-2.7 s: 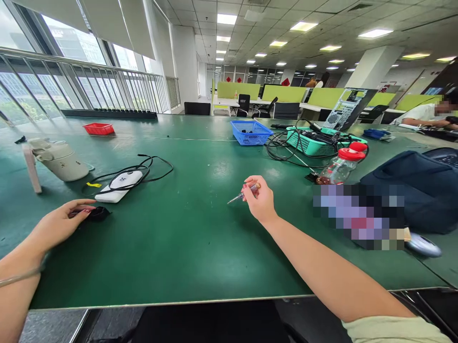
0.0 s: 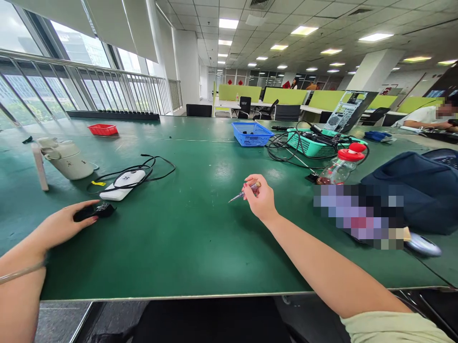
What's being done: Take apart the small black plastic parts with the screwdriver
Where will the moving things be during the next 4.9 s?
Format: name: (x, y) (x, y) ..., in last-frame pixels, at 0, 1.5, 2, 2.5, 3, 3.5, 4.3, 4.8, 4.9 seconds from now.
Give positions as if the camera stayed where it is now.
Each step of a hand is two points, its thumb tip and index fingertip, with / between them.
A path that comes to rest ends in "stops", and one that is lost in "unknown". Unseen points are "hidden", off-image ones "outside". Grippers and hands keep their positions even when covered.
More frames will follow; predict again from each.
small screwdriver: (245, 192) (245, 194) (244, 192) (243, 187) (244, 189) (227, 205) (237, 206) (244, 187) (244, 188)
black plastic housing: (86, 212) (101, 209) (93, 211) (186, 202) (218, 200) stops
left hand: (98, 213)/(98, 203) (112, 213)/(107, 197) (109, 210)/(107, 200) (184, 204)/(187, 188) (222, 204)/(222, 193) (222, 206)/(225, 196) stops
right hand: (244, 186)/(245, 183) (243, 187)/(245, 184) (243, 186)/(244, 183) (245, 179)/(248, 179) (243, 186)/(247, 181) (230, 216)/(222, 218) (232, 205)/(230, 207) (251, 179)/(253, 182) (250, 179)/(252, 182)

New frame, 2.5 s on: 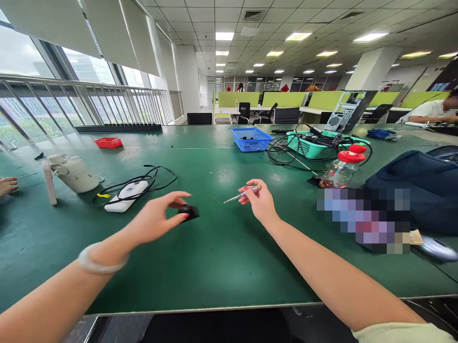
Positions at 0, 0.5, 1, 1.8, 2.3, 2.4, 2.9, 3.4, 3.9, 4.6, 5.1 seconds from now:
small screwdriver: (243, 194) (243, 197) (227, 214) (236, 214) (244, 194) (243, 195) (244, 193) (245, 195) (243, 194) (246, 202) (235, 200)
black plastic housing: (187, 212) (218, 207) stops
small black insert with metal contacts: hidden hidden hidden hidden hidden hidden hidden hidden hidden (232, 226) (228, 246)
left hand: (184, 214)/(187, 198) (223, 212)/(223, 201) (223, 214)/(226, 204) (223, 212)/(226, 205) (223, 212)/(226, 205) (223, 212)/(226, 205) (223, 212)/(226, 206) (223, 212)/(228, 207) (223, 211)/(227, 207) (224, 211)/(225, 206) (221, 214)/(228, 205)
right hand: (243, 186)/(247, 186) (242, 194)/(246, 189) (230, 225)/(222, 227) (232, 213)/(230, 215) (250, 186)/(252, 189) (248, 187)/(250, 189) (250, 185)/(254, 187) (250, 184)/(254, 184) (247, 183)/(254, 185) (246, 184)/(251, 188) (234, 198)/(235, 193)

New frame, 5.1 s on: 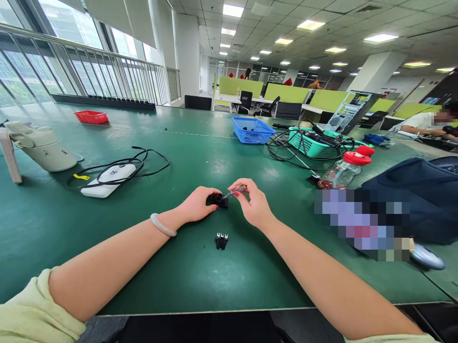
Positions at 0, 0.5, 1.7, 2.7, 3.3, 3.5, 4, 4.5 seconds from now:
small screwdriver: (235, 192) (242, 187) (242, 190) (238, 192) (250, 187) (249, 187) stops
black plastic housing: (216, 200) (217, 199) (218, 200) (220, 197) (219, 200) (221, 208) (230, 225) (205, 226)
left hand: (217, 205)/(224, 197) (218, 205)/(224, 197) (219, 208)/(223, 192) (220, 201)/(224, 191) (216, 197)/(218, 191) (228, 213)/(228, 202) (237, 237)/(238, 218) (211, 233)/(212, 223)
right hand: (234, 190)/(235, 185) (241, 186)/(246, 178) (241, 188)/(246, 180) (235, 190)/(236, 191) (251, 181)/(252, 181) (252, 180)/(253, 180) (248, 182)/(249, 182) (248, 182)/(249, 182)

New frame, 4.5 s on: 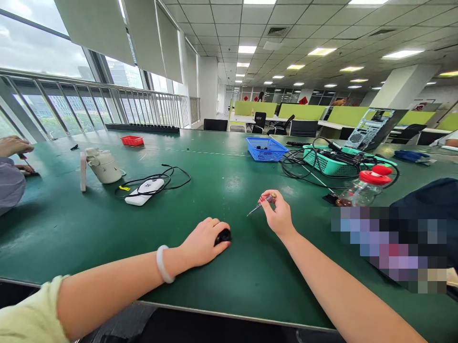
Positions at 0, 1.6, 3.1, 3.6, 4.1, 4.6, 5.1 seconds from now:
black plastic housing: (223, 236) hidden (126, 214) (127, 213) (127, 211) (121, 208) (123, 203)
right hand: (261, 197)/(262, 197) (255, 201)/(255, 201) stops

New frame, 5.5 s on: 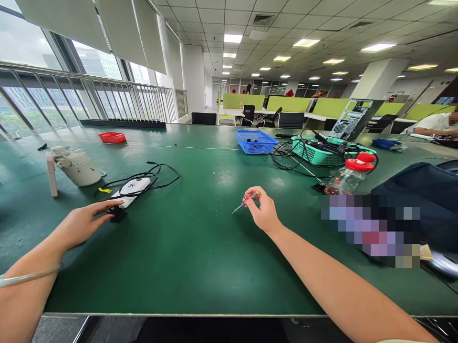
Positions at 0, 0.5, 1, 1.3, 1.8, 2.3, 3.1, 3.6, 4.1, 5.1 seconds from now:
black plastic housing: (107, 211) (101, 210) (95, 210) (91, 209) (120, 212) (119, 212) (132, 217) (127, 217) (129, 218) (216, 211)
left hand: (112, 213)/(120, 203) (112, 214)/(120, 207) (89, 234)/(94, 225) (105, 206)/(103, 200) (128, 208)/(126, 211) (131, 208)/(126, 209) (146, 219)/(140, 217) (142, 214)/(135, 216) (145, 220)/(134, 218) (226, 221)/(212, 211)

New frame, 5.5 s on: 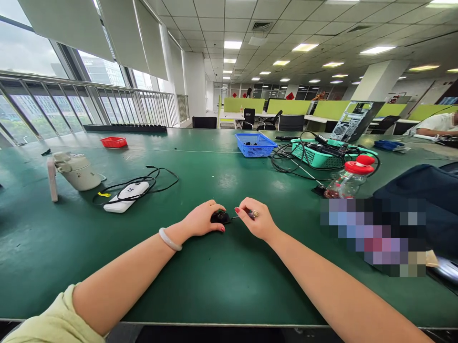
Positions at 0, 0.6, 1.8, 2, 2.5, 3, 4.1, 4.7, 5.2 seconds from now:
small screwdriver: (243, 215) (242, 223) (230, 244) (230, 243) (231, 240) (235, 228) (242, 209) stops
left hand: (226, 228)/(225, 212) (224, 221)/(227, 211) (223, 220)/(228, 210) (223, 220)/(228, 210) (223, 220)/(228, 211) (224, 220)/(227, 211) (223, 223)/(230, 212) stops
right hand: (236, 206)/(244, 217) (235, 223)/(237, 229) (218, 245)/(230, 246) (218, 245)/(230, 245) (218, 240)/(231, 242) (226, 231)/(235, 233) (239, 199)/(239, 213) (239, 197)/(244, 214) (239, 196)/(243, 211)

